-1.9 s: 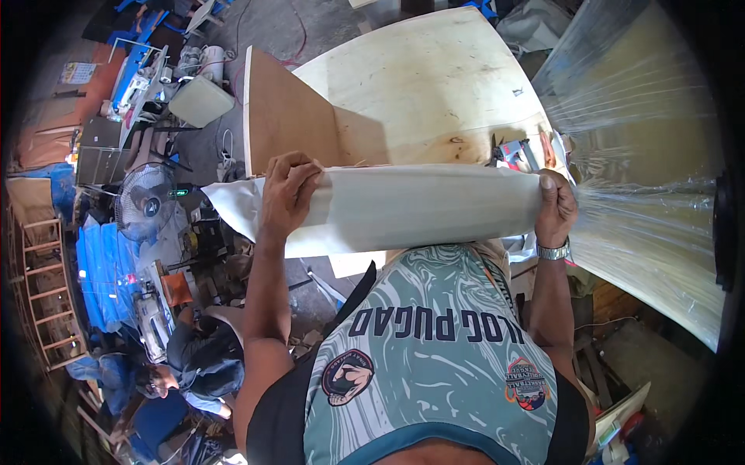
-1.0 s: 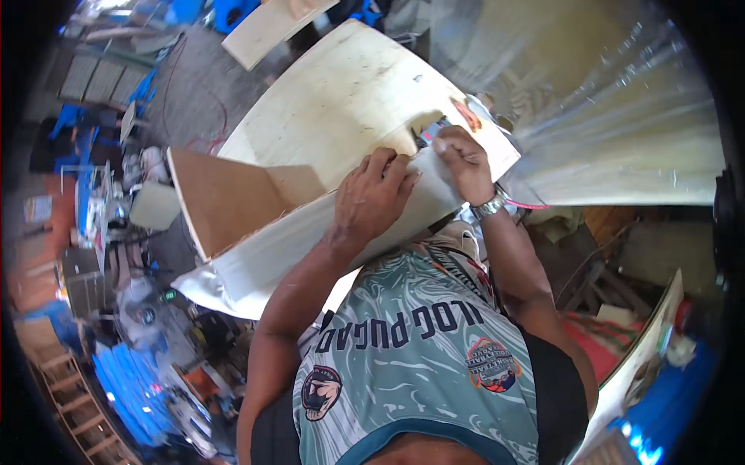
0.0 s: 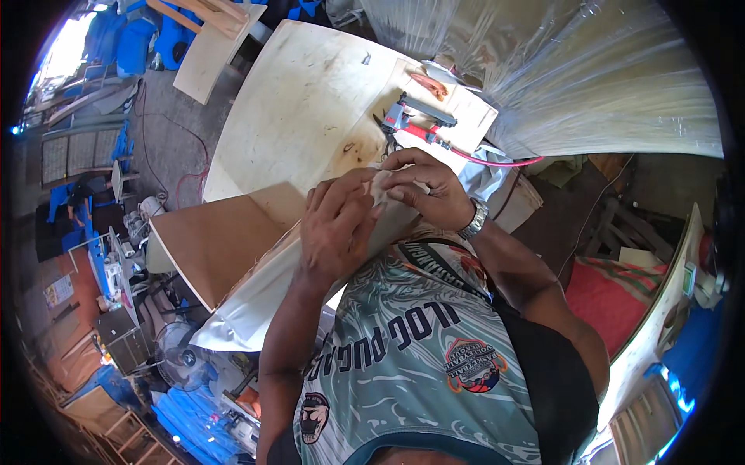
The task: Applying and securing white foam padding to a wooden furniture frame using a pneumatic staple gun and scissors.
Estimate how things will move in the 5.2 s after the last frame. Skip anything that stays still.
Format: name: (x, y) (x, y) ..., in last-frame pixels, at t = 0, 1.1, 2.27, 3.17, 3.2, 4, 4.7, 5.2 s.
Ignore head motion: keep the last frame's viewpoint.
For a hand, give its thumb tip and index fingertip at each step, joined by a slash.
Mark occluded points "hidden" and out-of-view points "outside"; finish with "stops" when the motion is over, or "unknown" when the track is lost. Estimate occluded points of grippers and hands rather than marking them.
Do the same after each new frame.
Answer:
wooden furniture frame with white padding: (289, 256) (286, 262) (287, 258) (286, 256) (286, 256) (280, 261) (280, 264) (274, 269)
left hand: (373, 209)/(369, 200) (373, 186)/(371, 179) (383, 191)/(368, 185) (370, 171)/(365, 170) (370, 172)/(367, 171) (368, 196)/(360, 182) (356, 196)/(350, 183) (350, 208)/(336, 190)
right hand: (397, 193)/(386, 180) (402, 171)/(394, 162) (395, 191)/(386, 174) (398, 179)/(394, 162) (394, 183)/(391, 163) (376, 171)/(378, 172) (381, 186)/(378, 174) (381, 175)/(379, 169)

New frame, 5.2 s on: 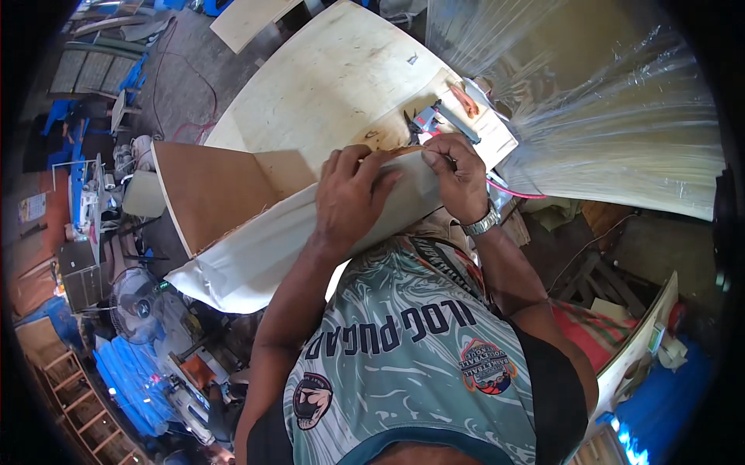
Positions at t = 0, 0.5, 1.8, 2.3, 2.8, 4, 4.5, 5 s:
wooden furniture frame with white padding: (293, 219) (312, 205) (336, 188) (342, 183) (364, 160) (356, 166) stops
gray and red pneumatic staple gun: (435, 122) (435, 122) (435, 122) (435, 122) (435, 122) (511, 143) (488, 140) (485, 132)
left hand: (393, 176)/(386, 156) (414, 170)/(407, 160) (422, 168)/(421, 154) (427, 160)/(429, 151) (427, 162)/(428, 157) (430, 160)/(420, 144) stops
right hand: (430, 155)/(430, 150) (431, 163)/(429, 152) (441, 167)/(450, 161) (433, 169)/(438, 172) (436, 158)/(444, 135) (520, 185)/(497, 141) (503, 179)/(481, 138) (496, 166)/(472, 141)

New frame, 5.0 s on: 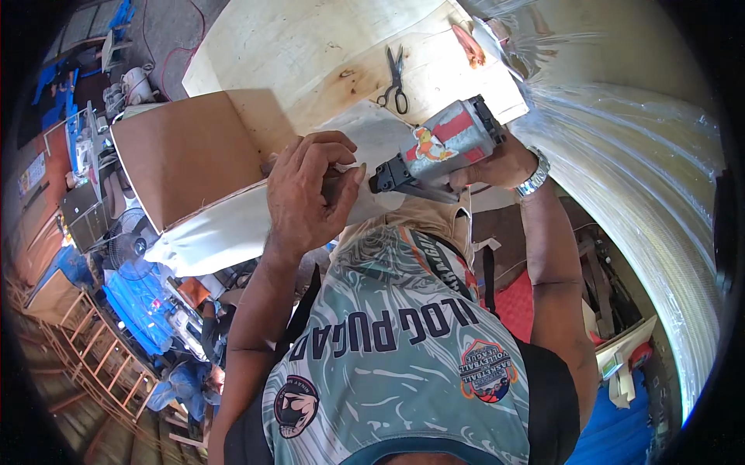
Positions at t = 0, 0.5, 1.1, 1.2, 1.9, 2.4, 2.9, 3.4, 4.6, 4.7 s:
wooden furniture frame with white padding: (254, 200) (249, 207) (250, 206) (250, 205) (237, 223) (224, 220) (228, 219) (232, 212) (235, 209) (225, 215)
gray and red pneumatic staple gun: (442, 145) (468, 167) (439, 137) (436, 136) (395, 147) (407, 150) (448, 246) (377, 289) (354, 242) (338, 251)
left hand: (355, 170)/(346, 158) (352, 163)/(346, 153) (352, 156)/(343, 142) (353, 157)/(344, 142) (324, 171)/(308, 149) (313, 193)/(294, 167) (329, 188)/(312, 165) (333, 193)/(322, 172) (325, 169)/(324, 144) (301, 173)/(293, 150)
right hand: (453, 187)/(434, 137) (469, 202)/(464, 145) (451, 163)/(442, 149) (448, 166)/(440, 151) (367, 192)/(391, 141) (381, 181)/(410, 156) (431, 261)/(453, 247) (393, 299)/(423, 295) (373, 265)/(397, 244) (378, 266)/(366, 242)

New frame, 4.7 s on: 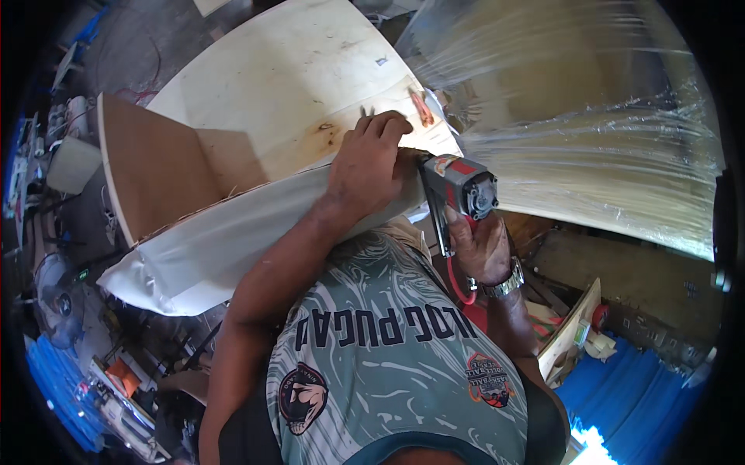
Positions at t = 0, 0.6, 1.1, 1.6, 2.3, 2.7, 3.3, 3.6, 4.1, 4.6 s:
wooden furniture frame with white padding: (277, 200) (245, 219) (245, 218) (265, 205) (262, 203) (264, 205) (259, 209) (245, 219) (225, 228) (229, 215)
gray and red pneumatic staple gun: (458, 186) (458, 185) (456, 185) (456, 185) (454, 191) (444, 185) (423, 187) (430, 184) (433, 186) (425, 188)
left hand: (398, 149)/(400, 129) (254, 208)/(246, 192) (296, 206)/(288, 184) (355, 170)/(343, 164) (378, 176)/(360, 166) (372, 166)/(357, 161) (361, 159)/(359, 138) (272, 184)/(263, 169) (271, 213)/(255, 200) (281, 199)/(261, 191)
right hand: (447, 228)/(452, 196) (449, 214)/(457, 230) (450, 212)/(454, 219) (445, 213)/(454, 206) (446, 225)/(448, 220) (435, 221)/(443, 216) (418, 216)/(428, 232) (417, 220)/(436, 219) (420, 213)/(432, 235) (415, 217)/(424, 220)

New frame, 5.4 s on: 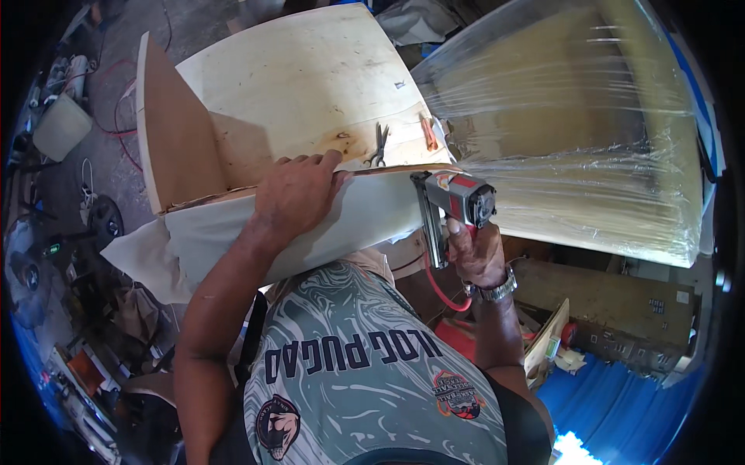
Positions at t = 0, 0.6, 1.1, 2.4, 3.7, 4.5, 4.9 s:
wooden furniture frame with white padding: (291, 198) (284, 199) (252, 208) (266, 203) (233, 221) (230, 217) (220, 219)
gray and red pneumatic staple gun: (455, 198) (416, 199) (414, 194) (404, 212) (335, 190) (299, 189) (253, 190)
left hand: (342, 175)/(333, 162) (343, 173)/(332, 169) (228, 192)/(223, 177) (267, 190)/(251, 183) (207, 182)/(205, 165) (203, 188)/(198, 192) (189, 186)/(178, 171)
right hand: (448, 221)/(452, 229) (409, 230)/(416, 227) (405, 222)/(414, 241) (405, 248)/(413, 262) (325, 226)/(343, 219) (285, 227)/(307, 226) (243, 234)/(273, 218)

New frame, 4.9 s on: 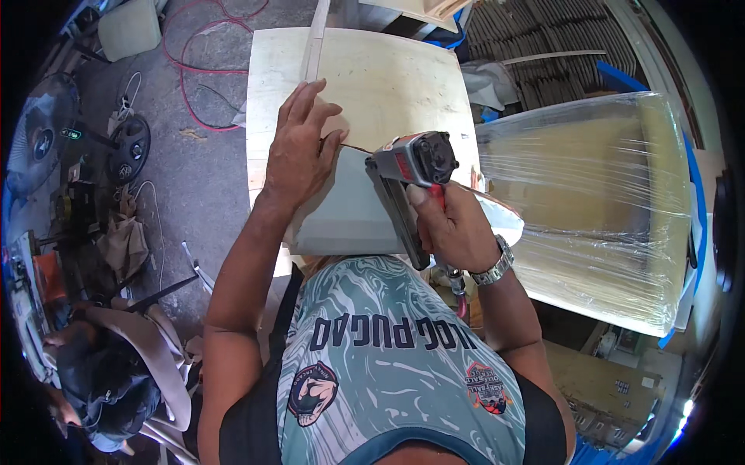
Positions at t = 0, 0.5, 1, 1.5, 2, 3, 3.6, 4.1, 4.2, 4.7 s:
wooden furniture frame with white padding: (355, 174) (346, 173) (377, 190) (414, 201) (414, 207) (449, 188) (425, 192) (357, 204) (350, 217) (359, 240)
gray and red pneumatic staple gun: (411, 164) (432, 180) (536, 263) (491, 270) (450, 217) (437, 222) (437, 222) hidden hidden hidden
black scissors: (439, 183) (439, 183) (439, 183) (439, 183) (439, 183) (439, 183) (460, 185) (432, 332) (427, 335) (391, 352)
left hand: (338, 131)/(336, 113) (307, 105)/(318, 92) (384, 178)/(354, 169) (407, 201)/(398, 166) (472, 230)/(457, 198) (467, 224)/(454, 200) (476, 227)/(465, 197) (402, 273)/(426, 236) (395, 282)/(423, 244) (383, 310)/(394, 290)
right hand: (411, 192)/(415, 193) (439, 203)/(432, 223) (540, 278)/(520, 278) (491, 265)/(483, 275) (441, 233)/(444, 221) (418, 191)/(421, 197) (440, 194)/(444, 192) (425, 316)/(425, 318) (407, 339)/(408, 340) (380, 338)/(379, 344)

